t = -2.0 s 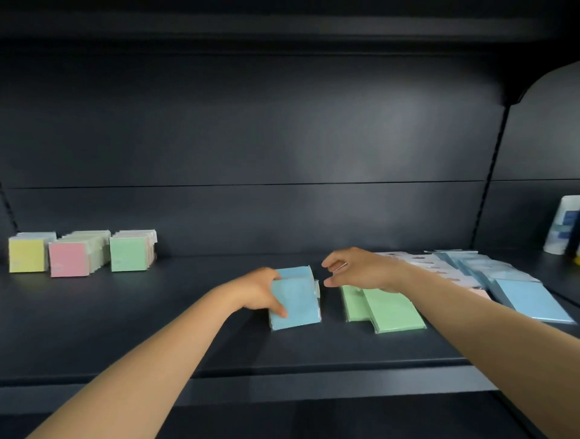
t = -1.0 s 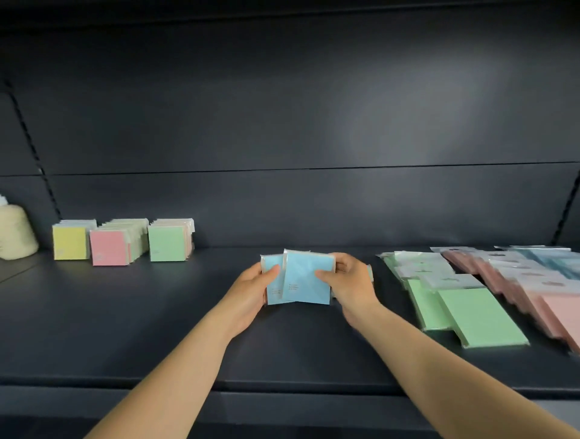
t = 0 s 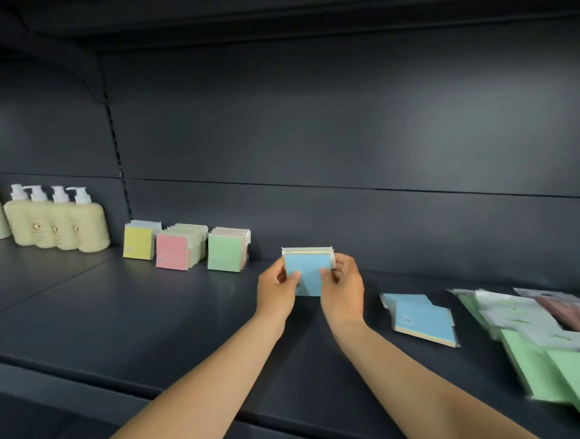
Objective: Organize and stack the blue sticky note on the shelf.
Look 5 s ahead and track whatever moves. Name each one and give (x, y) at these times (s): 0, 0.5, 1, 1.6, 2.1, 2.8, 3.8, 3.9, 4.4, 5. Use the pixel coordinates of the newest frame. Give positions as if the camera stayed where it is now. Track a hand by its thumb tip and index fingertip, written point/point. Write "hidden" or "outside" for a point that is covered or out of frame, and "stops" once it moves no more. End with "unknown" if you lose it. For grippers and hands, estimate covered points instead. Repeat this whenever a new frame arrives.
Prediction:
small blue sticky note packs: (307, 272) (293, 257) (291, 256) (281, 247) (280, 249) (280, 249) (280, 249) (280, 249) (280, 249) hidden
small blue sticky note packs: (422, 321) (422, 321) (422, 321) (422, 321) (422, 321) (402, 321) (358, 292) (352, 291) (293, 273) (281, 257)
left hand: (296, 276)/(304, 259) (276, 254)/(282, 246) (274, 252)/(273, 244) (295, 243)/(292, 229) (391, 290)/(375, 256) (414, 337)/(402, 294) (318, 281)/(322, 274) (322, 277)/(329, 274) (279, 268)/(286, 257) (268, 254)/(269, 240)
right hand: (326, 267)/(327, 256) (299, 251)/(301, 245) (296, 248)/(300, 244) (321, 248)/(328, 240) (441, 285)/(439, 255) (481, 309)/(466, 280) (398, 293)/(394, 278) (380, 291)/(379, 276) (307, 280)/(306, 273) (291, 259)/(294, 249)

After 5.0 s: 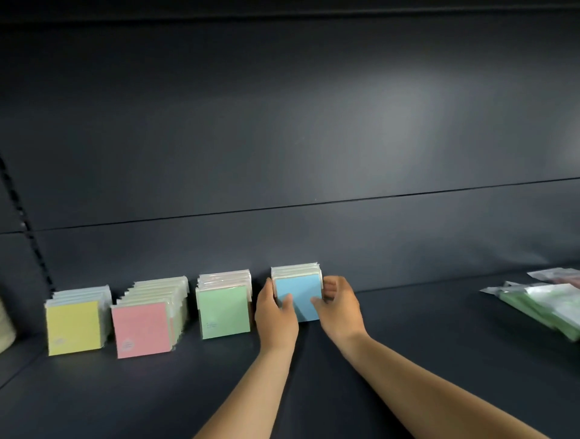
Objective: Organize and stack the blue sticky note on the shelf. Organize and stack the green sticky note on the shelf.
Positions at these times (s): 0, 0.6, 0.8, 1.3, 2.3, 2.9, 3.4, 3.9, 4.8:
green sticky note packs with hang tabs: outside outside outside outside outside (550, 354) (490, 331) (546, 327) (529, 326)
left hand: (285, 297)/(278, 278) (286, 294)/(274, 281) (298, 301)/(283, 300) (480, 325)/(437, 299) outside outside (537, 344)/(553, 345) (557, 343)/(553, 332) outside/(572, 307)
right hand: (318, 297)/(318, 283) (309, 297)/(306, 280) (336, 290)/(340, 268) (574, 316)/(536, 275) outside outside outside outside outside

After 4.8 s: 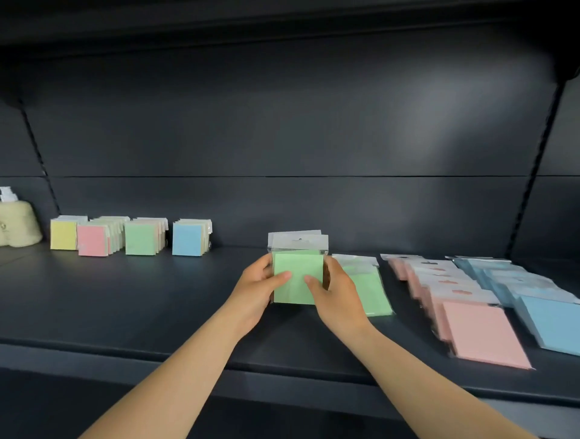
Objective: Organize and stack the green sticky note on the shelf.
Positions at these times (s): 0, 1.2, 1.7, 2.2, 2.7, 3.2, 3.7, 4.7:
green sticky note packs with hang tabs: (297, 273) (244, 240) (243, 237) (238, 235) (236, 229) stops
green sticky note packs with hang tabs: (367, 290) (367, 290) (367, 290) (367, 290) (367, 290) (367, 290) (357, 294) (332, 274)
left hand: (290, 273)/(293, 255) (226, 240)/(227, 227) (227, 237)/(228, 225) (225, 236)/(217, 223) (214, 267)/(213, 246) (217, 303)/(221, 268) (316, 295)/(305, 298) (292, 269)/(294, 261)
right hand: (308, 273)/(308, 267) (244, 238)/(252, 230) (245, 236)/(251, 231) (247, 236)/(259, 229) (255, 268)/(274, 240) (298, 331)/(325, 287) (353, 303)/(362, 280) (368, 280)/(373, 268)

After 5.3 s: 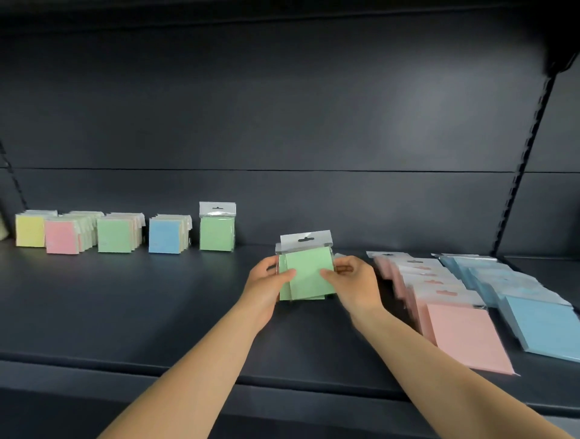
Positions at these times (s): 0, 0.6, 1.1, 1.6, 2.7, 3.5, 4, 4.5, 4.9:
green sticky note packs with hang tabs: (306, 271) (229, 248) (218, 236) (220, 236) (214, 231) stops
green sticky note packs with hang tabs: (329, 270) (329, 270) (329, 270) (329, 270) (329, 270) (329, 270) (330, 275) (326, 272) (264, 256)
left hand: (294, 274)/(290, 260) (207, 244)/(215, 227) (200, 235)/(205, 222) (207, 244)/(207, 225) (170, 305)/(179, 281) (307, 275)/(287, 280) (328, 277)/(311, 277) (313, 271)/(308, 267) (252, 259)/(256, 254)
right hand: (322, 271)/(329, 262) (239, 249)/(240, 236) (224, 234)/(234, 222) (223, 242)/(226, 230) (241, 332)/(267, 282) (354, 289)/(359, 271) (354, 275)/(350, 271) (348, 274)/(346, 270) (318, 274)/(346, 269)

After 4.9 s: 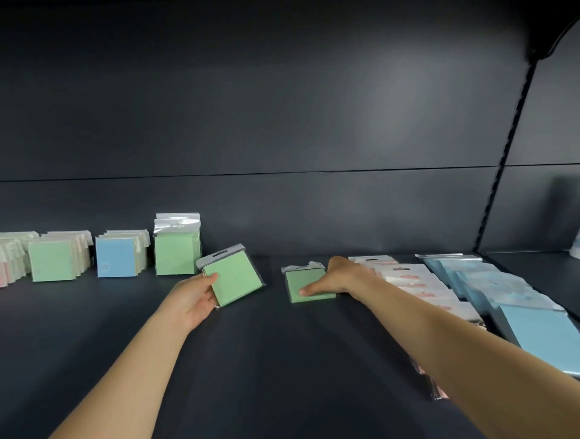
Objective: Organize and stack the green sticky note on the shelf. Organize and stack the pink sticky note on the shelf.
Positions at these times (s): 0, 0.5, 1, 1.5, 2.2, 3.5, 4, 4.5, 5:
green sticky note packs with hang tabs: (233, 276) (256, 279) (246, 267) (155, 270) (169, 256) stops
pink sticky note packs with hang tabs: (440, 378) (440, 378) (440, 378) (440, 378) (440, 378) (440, 378) (440, 378) (440, 378) (446, 352)
left hand: (220, 279)/(225, 271) (219, 278)/(227, 270) (215, 271)/(215, 264) (143, 274)/(151, 254) (156, 257)/(154, 238) (172, 314)/(185, 281) (322, 386)/(315, 324) (446, 405)/(438, 411) (454, 371)/(427, 353)
right hand: (296, 292)/(327, 282) (301, 298)/(306, 284) (277, 268)/(277, 265) (172, 278)/(182, 269) (178, 263)/(186, 242) (275, 313)/(291, 269) (539, 410)/(510, 331) outside/(562, 390) (521, 374)/(470, 349)

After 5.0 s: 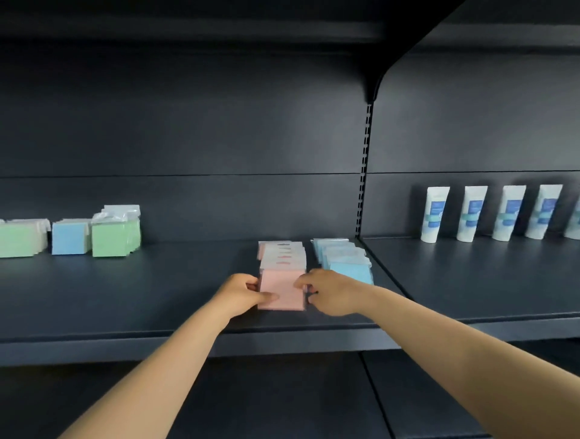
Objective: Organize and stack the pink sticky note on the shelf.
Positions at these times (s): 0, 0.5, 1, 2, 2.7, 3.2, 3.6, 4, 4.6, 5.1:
pink sticky note packs with hang tabs: (282, 288) (259, 277) (256, 270) (160, 243) (178, 234) (180, 233) (170, 230) stops
pink sticky note packs with hang tabs: (282, 253) (282, 253) (282, 253) (282, 253) (282, 253) (282, 253) (282, 253) (282, 253) (282, 253) (279, 274)
left hand: (280, 297)/(272, 290) (232, 283)/(235, 276) (221, 276)/(220, 265) (131, 239)/(142, 230) (153, 237)/(160, 227) (155, 236)/(160, 227) (149, 227)/(152, 210) (194, 225)/(196, 219) (267, 244)/(263, 232) (282, 282)/(267, 276)
right hand: (313, 293)/(296, 285) (288, 282)/(301, 274) (291, 283)/(299, 276) (159, 248)/(167, 243) (176, 234)/(182, 223) (180, 234)/(184, 224) (191, 224)/(199, 218) (254, 235)/(264, 224) (320, 243)/(321, 228) (311, 257)/(311, 246)

